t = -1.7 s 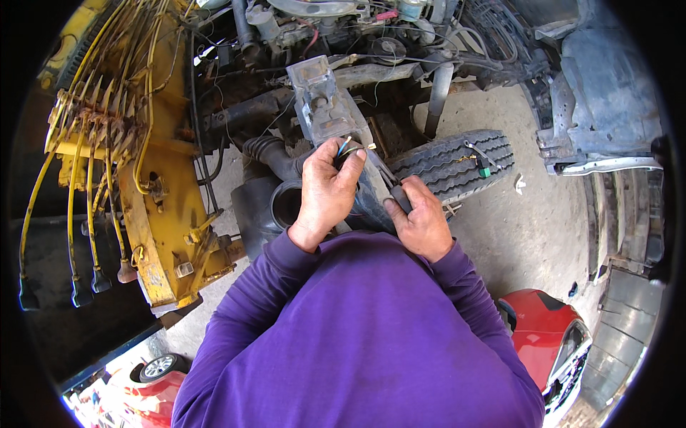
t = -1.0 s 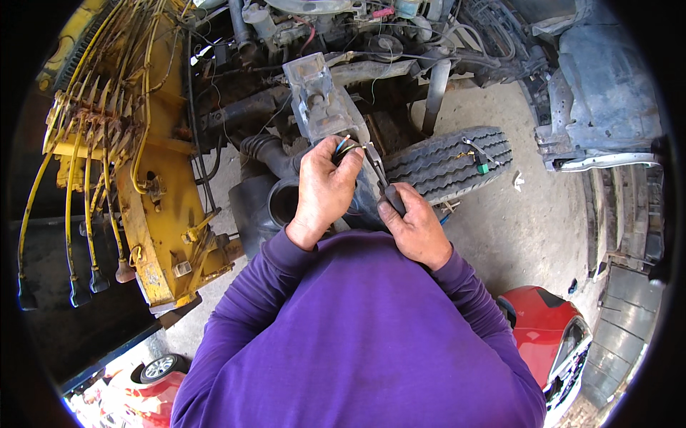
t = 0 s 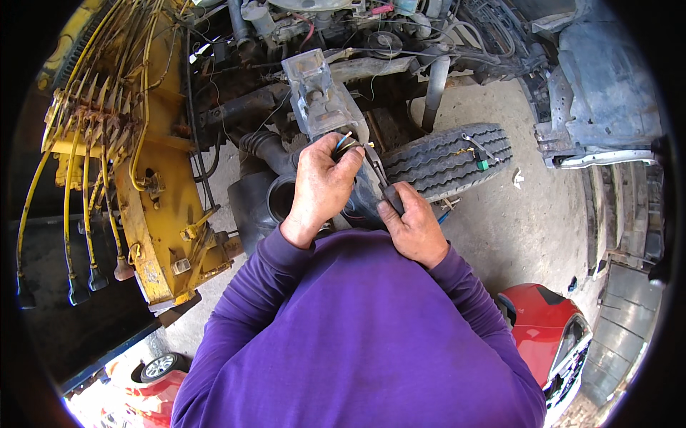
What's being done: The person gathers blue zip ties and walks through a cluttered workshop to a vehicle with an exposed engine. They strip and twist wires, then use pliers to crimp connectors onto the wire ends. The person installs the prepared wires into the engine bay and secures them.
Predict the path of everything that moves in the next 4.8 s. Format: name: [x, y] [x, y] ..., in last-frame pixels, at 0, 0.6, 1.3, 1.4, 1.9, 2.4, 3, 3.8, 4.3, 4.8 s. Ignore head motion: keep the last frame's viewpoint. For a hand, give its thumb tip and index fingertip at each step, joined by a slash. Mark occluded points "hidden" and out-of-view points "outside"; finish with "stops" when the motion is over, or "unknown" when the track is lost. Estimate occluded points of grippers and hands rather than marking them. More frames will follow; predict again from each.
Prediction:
dark-handled pliers: [386, 185] [387, 187] [388, 186] [390, 187] [397, 176] [397, 175] [389, 181] [386, 184] stops
right hand: [381, 206]/[389, 198] [380, 210]/[384, 197] [384, 207]/[391, 198] [384, 208]/[392, 198] [400, 200]/[406, 177] [398, 199]/[405, 177] [386, 207]/[397, 188] [382, 208]/[389, 192] [382, 208]/[387, 192] [378, 211]/[379, 195]

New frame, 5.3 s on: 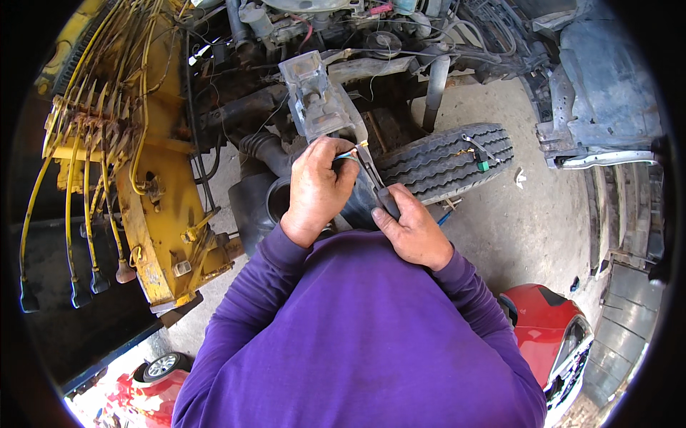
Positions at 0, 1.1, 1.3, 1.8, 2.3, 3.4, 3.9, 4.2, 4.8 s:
dark-handled pliers: [379, 187] [383, 188] [384, 185] [386, 181] [387, 189] [453, 157] stops
bundle of colored wires: [345, 154] [347, 150] [347, 148] [350, 143] [340, 141] [360, 165] [360, 173] [390, 177] [378, 176]
left hand: [351, 158]/[348, 149] [354, 156]/[348, 151] [354, 154]/[348, 152] [357, 151]/[350, 149] [342, 150]/[342, 148] [368, 169]/[366, 172] [365, 175]/[365, 177] [395, 181]/[393, 186] [384, 179]/[382, 184]
right hand: [376, 212]/[376, 196] [378, 213]/[383, 196] [379, 210]/[387, 196] [380, 207]/[387, 192] [387, 208]/[390, 192] [441, 178]/[454, 169] [470, 159]/[482, 158] [479, 167]/[479, 165] [466, 155]/[480, 148]

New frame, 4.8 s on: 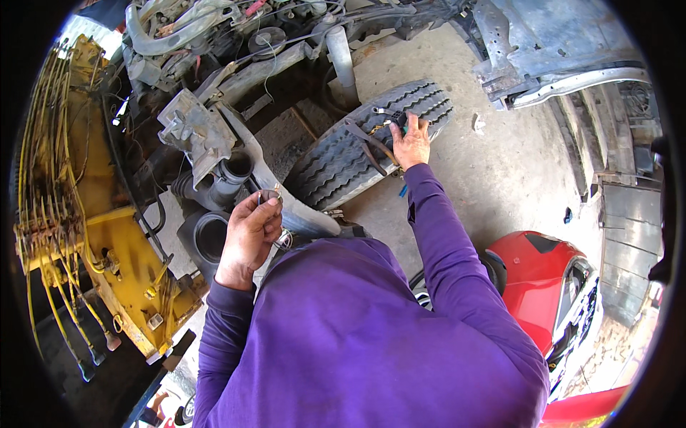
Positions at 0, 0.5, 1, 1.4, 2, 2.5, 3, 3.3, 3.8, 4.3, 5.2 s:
bundle of colored wires: [268, 198] [251, 191] [224, 192] [206, 206] [228, 205] [229, 206] [233, 201] [231, 194] [232, 192] [230, 199] [233, 190]
black plastic relay socket: [401, 120] [370, 148] [264, 199] [239, 207] [247, 199] [246, 189] [246, 201] [244, 200] [239, 200] [249, 188] [256, 180]
left hand: [275, 199]/[275, 204] [264, 195]/[264, 198] [230, 191]/[233, 193] [211, 208]/[213, 204] [239, 205]/[238, 205] [242, 204]/[243, 206] [247, 197]/[246, 202] [232, 193]/[237, 199] [236, 193]/[244, 205] [223, 197]/[231, 201] [227, 194]/[247, 199]
right hand: [391, 126]/[406, 113] [367, 162]/[369, 141] [273, 207]/[274, 180] [254, 216]/[244, 187] [255, 213]/[252, 180] [258, 196]/[256, 178] [256, 191]/[254, 197] [259, 187]/[252, 195] [248, 202]/[247, 195] [259, 179]/[262, 184] [271, 163]/[264, 175]

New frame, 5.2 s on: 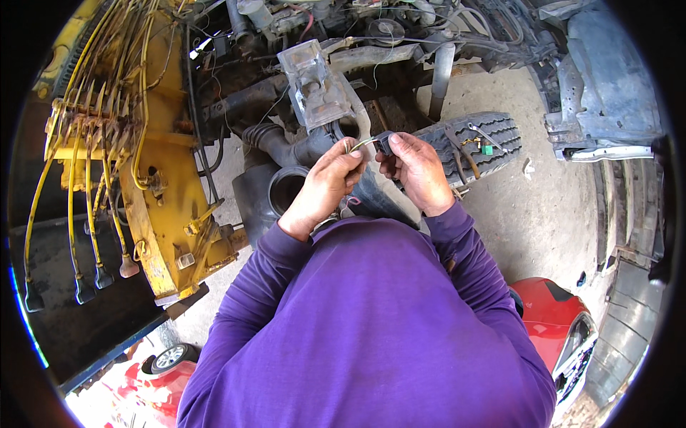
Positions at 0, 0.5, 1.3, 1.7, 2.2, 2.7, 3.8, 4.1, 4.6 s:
bundle of colored wires: [356, 146] [364, 155] [342, 165] [343, 162] [330, 159] [345, 144] [344, 150] [348, 147] [342, 143]
black plastic relay socket: [385, 143] [383, 144] [358, 166] [358, 160] [350, 159] hidden hidden hidden hidden
small brass crimp terminal: hidden hidden hidden hidden hidden [375, 151] [365, 154] [368, 149] [361, 145]
left hand: [350, 147]/[365, 159] [363, 165]/[369, 168] [351, 170]/[355, 173] [346, 163]/[354, 163] [342, 164]/[341, 162] [346, 150]/[347, 158] [358, 156]/[362, 155] [356, 154]/[361, 154] [350, 147]/[352, 149]
right hand: [397, 135]/[381, 144] [388, 143]/[376, 147] [474, 144]/[478, 138] [474, 141]/[478, 134] [477, 140]/[483, 139] [383, 149]/[378, 146] [376, 154]/[370, 150] [402, 145]/[399, 139] [458, 168]/[466, 157]

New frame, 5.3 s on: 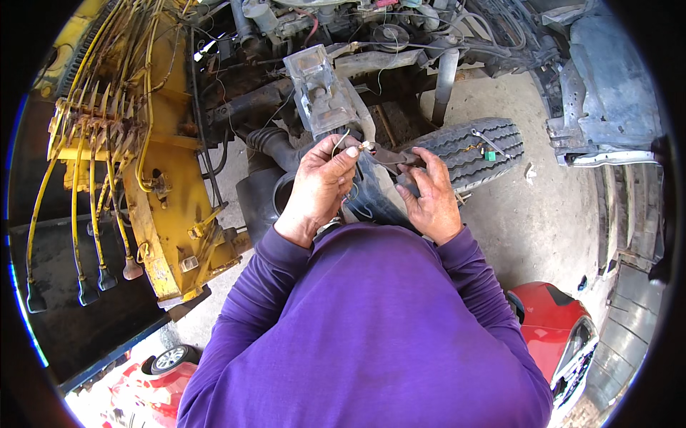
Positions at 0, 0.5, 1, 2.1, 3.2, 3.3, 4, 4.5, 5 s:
dark-handled pliers: [399, 164] [401, 162] [390, 175] stops
small brass crimp terminal: [367, 146] [368, 146] [367, 138] [367, 131] [366, 138] stops
right hand: [401, 190]/[405, 172] [404, 186]/[410, 166] [391, 199]/[398, 181] [386, 195]/[397, 182] [384, 207]/[391, 195] stops

